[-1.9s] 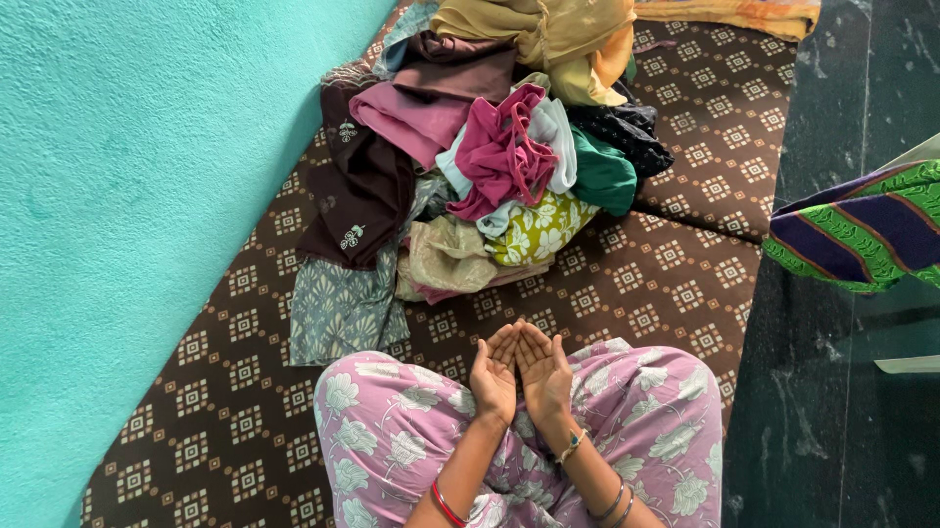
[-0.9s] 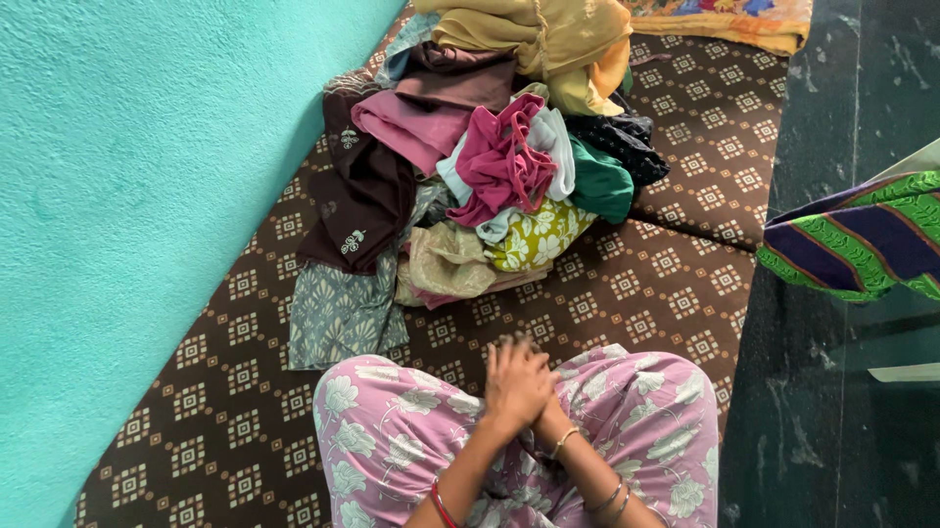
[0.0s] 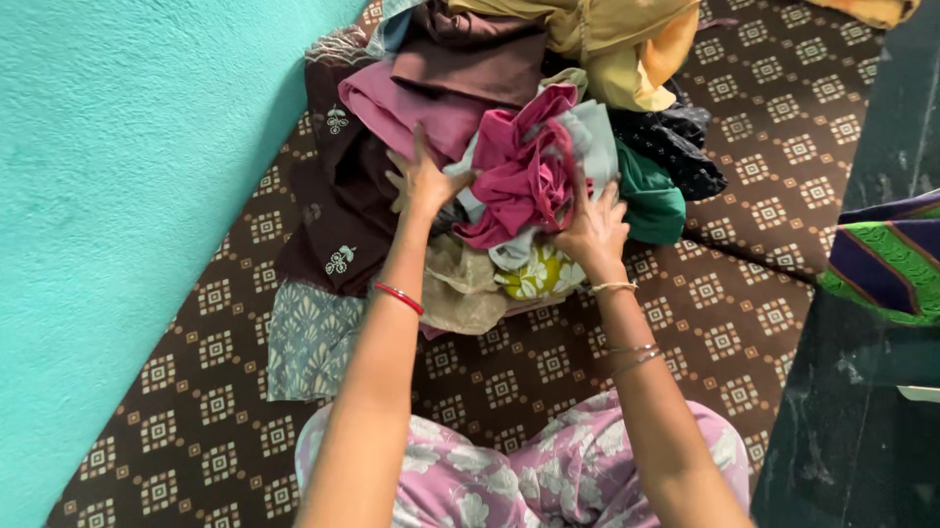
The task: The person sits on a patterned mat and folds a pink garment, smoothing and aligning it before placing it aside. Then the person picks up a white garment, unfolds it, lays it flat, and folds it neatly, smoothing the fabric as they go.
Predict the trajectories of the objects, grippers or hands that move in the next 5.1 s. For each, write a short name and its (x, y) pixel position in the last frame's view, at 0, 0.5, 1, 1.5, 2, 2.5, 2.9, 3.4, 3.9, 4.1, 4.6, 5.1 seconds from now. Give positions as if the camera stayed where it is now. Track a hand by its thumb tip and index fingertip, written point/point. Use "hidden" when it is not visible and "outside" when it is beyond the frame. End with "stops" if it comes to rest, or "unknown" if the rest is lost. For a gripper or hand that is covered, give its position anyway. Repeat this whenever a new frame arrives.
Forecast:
bright pink camisole: (521, 169) (515, 196) (600, 312) (580, 341) (603, 358) (635, 389) (659, 415) (572, 444) (525, 397) (559, 426) (547, 438) (524, 326)
white garment: (592, 144) (572, 173) (636, 274) (668, 347) (588, 362) outside stops
maroon embroidered garment: (341, 198) (346, 222) (413, 328) (395, 352) (377, 297) (385, 340) outside stops
grey leaf-print garment: (313, 340) (317, 350) (293, 367) (290, 358) (290, 358) (287, 347) (283, 354) stops
beige patterned garment: (461, 286) (465, 316) (486, 345) (512, 382) stops
yellow-green floral garment: (540, 273) (541, 290) (568, 293) (598, 297) (629, 300) stops
left hand: (474, 178)/(412, 128) (452, 272)/(450, 261) (543, 356)/(543, 349) (517, 306)/(497, 249) (468, 290)/(457, 263) (486, 345)/(465, 313) (573, 452)/(525, 366) (528, 360)/(538, 353) (480, 342)/(478, 344) (455, 348)/(461, 353) (404, 292)/(416, 259) (474, 427)/(474, 389)
right hand: (540, 242)/(581, 163) (554, 244)/(561, 228) (651, 347)/(657, 324) (576, 336)/(603, 285) (602, 349)/(615, 320) (645, 342)/(650, 309) (751, 367)/(733, 275) (629, 380)/(631, 314) (592, 347)/(582, 338) (692, 357)/(678, 341) (718, 302)/(736, 283) (583, 410)/(604, 374)

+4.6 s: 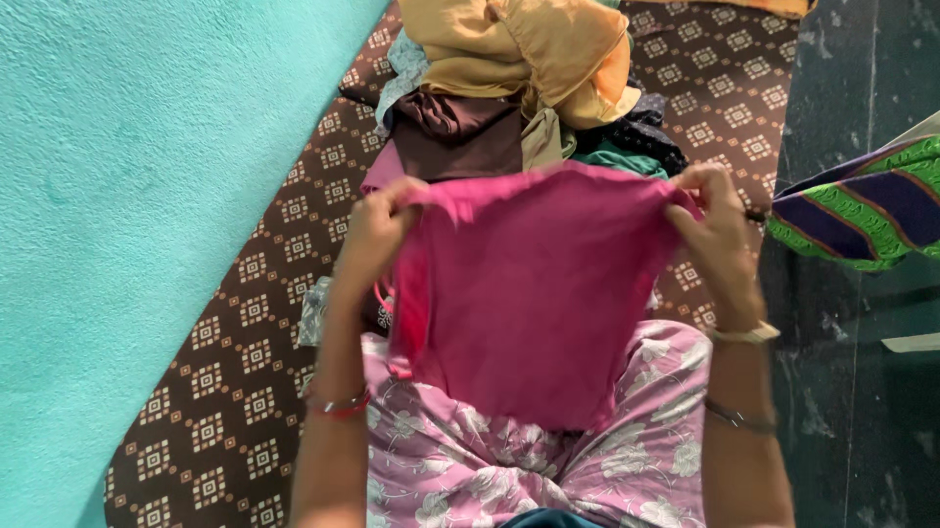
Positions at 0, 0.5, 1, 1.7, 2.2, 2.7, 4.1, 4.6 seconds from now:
bright pink camisole: (532, 293) (516, 251) (517, 248) (494, 232) (576, 369) (530, 290) (528, 334) (519, 297)
left hand: (417, 211)/(425, 187) (482, 343)/(480, 312) (528, 371)/(528, 296) (434, 262)/(426, 255) (347, 330)/(336, 302) (417, 219)/(421, 200) (520, 256)/(527, 243) (462, 243)/(466, 240)
right hand: (667, 204)/(678, 187) (577, 333)/(594, 303) (561, 336)/(560, 317) (625, 238)/(607, 221) (818, 269)/(816, 251) (656, 228)/(661, 215) (549, 264)/(544, 246) (594, 253)/(603, 230)

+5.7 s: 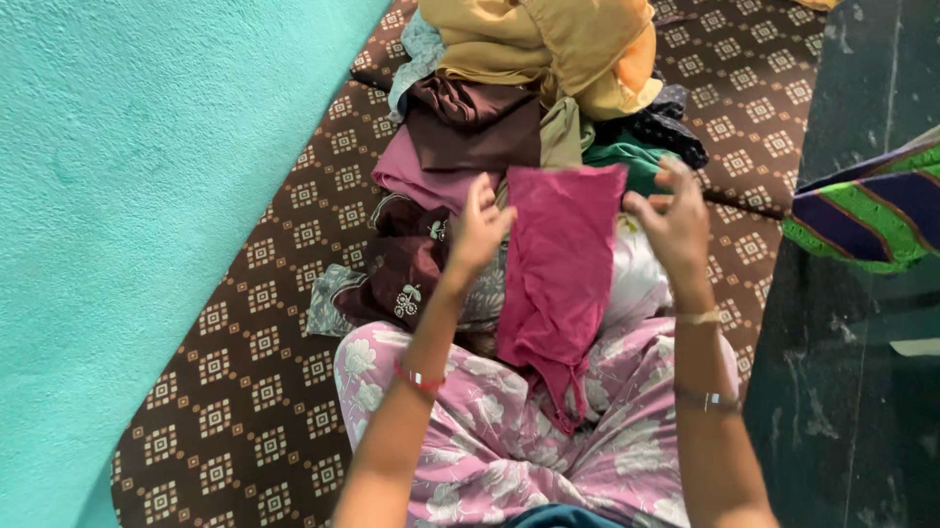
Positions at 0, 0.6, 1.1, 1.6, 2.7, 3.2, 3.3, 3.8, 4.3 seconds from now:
bright pink camisole: (558, 264) (559, 249) (557, 244) (562, 246) (560, 249) (555, 277) (554, 275) (566, 252) (573, 254)
left hand: (516, 209)/(487, 172) (512, 319)/(489, 295) (522, 338)/(522, 330) (527, 335)/(518, 321) (529, 336)/(520, 349) (535, 350)/(520, 362) (535, 350)/(518, 363) (494, 314)/(483, 309) (476, 276)/(493, 280)
right hand: (624, 196)/(662, 159) (512, 349)/(519, 325) (564, 329)/(565, 317) (574, 327)/(565, 307) (551, 305)/(542, 303) (515, 186)/(516, 162) (517, 193)/(516, 164) (621, 147)/(623, 135) (648, 163)/(655, 165)

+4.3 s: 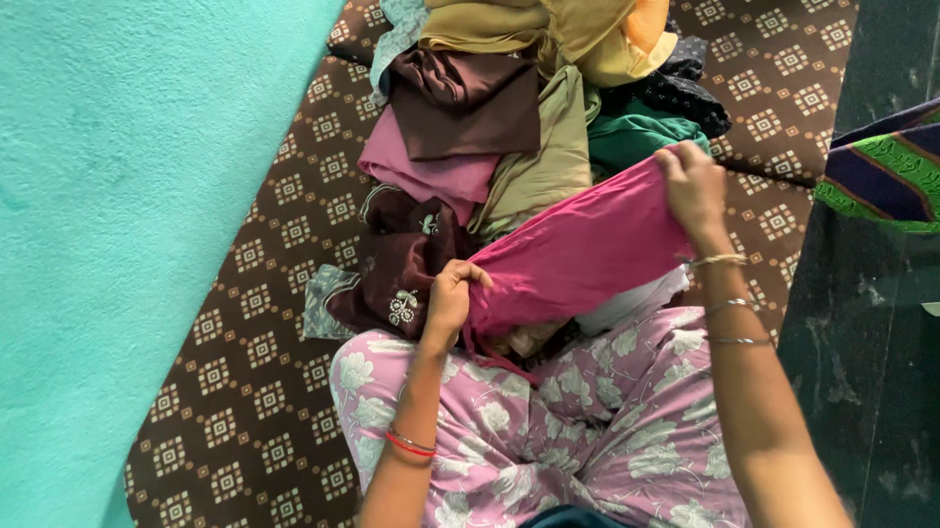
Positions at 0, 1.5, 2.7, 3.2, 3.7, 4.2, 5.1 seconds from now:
bright pink camisole: (576, 252) (552, 260) (565, 259) (579, 250) (561, 258) (562, 257) (564, 250)
left hand: (470, 280)/(488, 283) (495, 302)/(469, 269) (521, 328)/(475, 246) (513, 300)/(515, 256) (530, 331)/(514, 256) (544, 298)/(560, 277) (497, 312)/(506, 290)
right hand: (659, 146)/(666, 148) (572, 264)/(585, 228) (633, 222)/(654, 193) (507, 288)/(518, 249) (619, 233)/(646, 211) (651, 250)/(664, 258) (634, 243)/(634, 241)

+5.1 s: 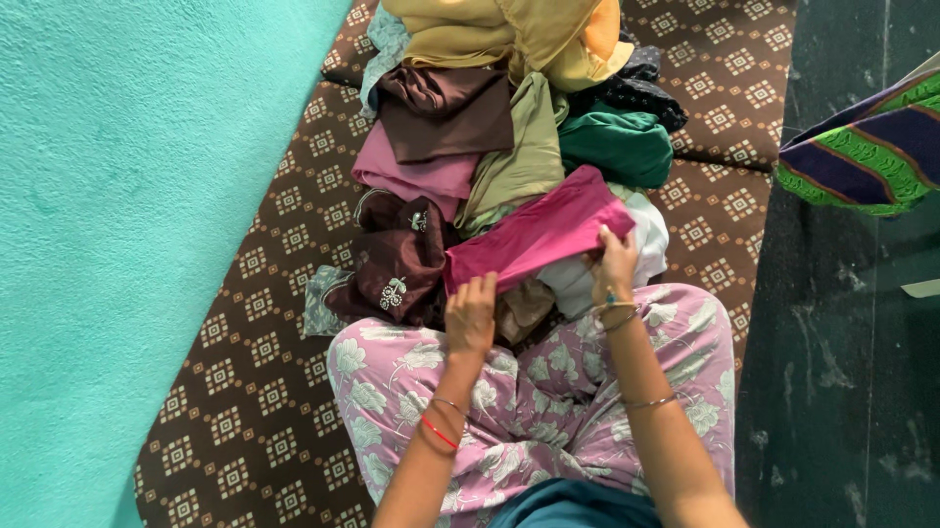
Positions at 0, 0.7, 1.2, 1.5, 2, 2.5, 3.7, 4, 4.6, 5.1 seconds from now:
bright pink camisole: (540, 235) (558, 255) (570, 237) (545, 264) (572, 243) (555, 263) (550, 257) (550, 258) (552, 255) (561, 246)
left hand: (481, 297)/(489, 276) (471, 261)/(451, 227) (498, 303)/(492, 266) (521, 360)/(502, 283) (509, 300)/(505, 258) (530, 336)/(505, 258) (538, 324)/(516, 252) (537, 330)/(516, 252) (534, 331)/(517, 253) (471, 287)/(456, 287)
right hand: (605, 224)/(605, 223) (638, 165)/(630, 158) (493, 294)/(488, 260) (558, 233)/(572, 196) (501, 302)/(492, 265) (543, 245)/(545, 204) (553, 214)/(571, 182) (558, 208)/(583, 176) (592, 218)/(616, 193) (538, 307)/(535, 291)

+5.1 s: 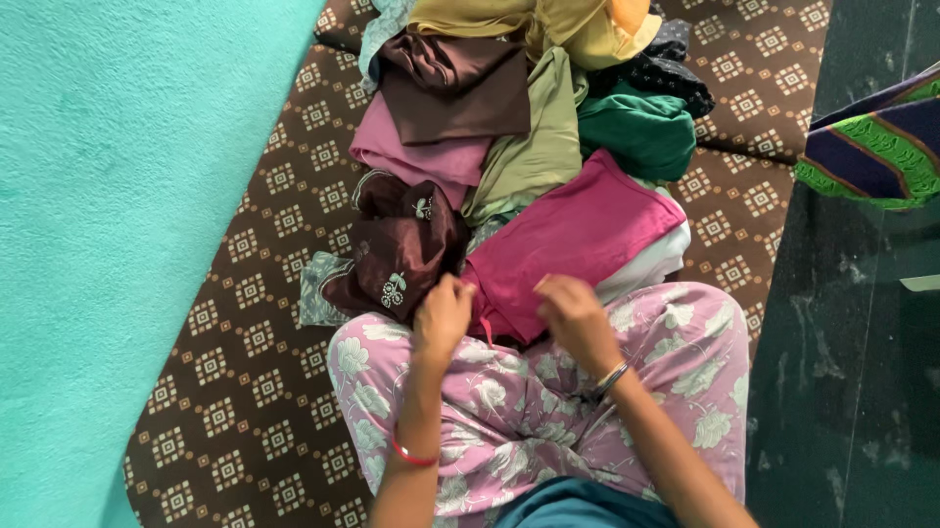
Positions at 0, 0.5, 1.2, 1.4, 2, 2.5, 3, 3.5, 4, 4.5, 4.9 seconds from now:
bright pink camisole: (570, 242) (570, 243) (565, 246) (579, 240) (573, 247) (591, 234) (581, 241) (580, 244) (586, 235) (595, 243) (595, 258)
left hand: (473, 282)/(457, 281) (491, 310)/(462, 273) (464, 276)/(455, 260) (488, 262)/(492, 244) (509, 304)/(508, 288) (512, 273)/(511, 268) (512, 272)/(496, 236) (514, 293)/(489, 280) (512, 282)/(505, 258) (537, 285)/(517, 276) (565, 280)/(556, 241)
right hand: (544, 307)/(542, 290) (503, 365)/(488, 336) (493, 323)/(494, 322) (523, 269)/(522, 280) (615, 221)/(608, 207) (525, 271)/(517, 250) (613, 227)/(613, 208) (519, 326)/(541, 306) (555, 309)/(554, 295) (601, 306)/(597, 299) (604, 315)/(623, 259)

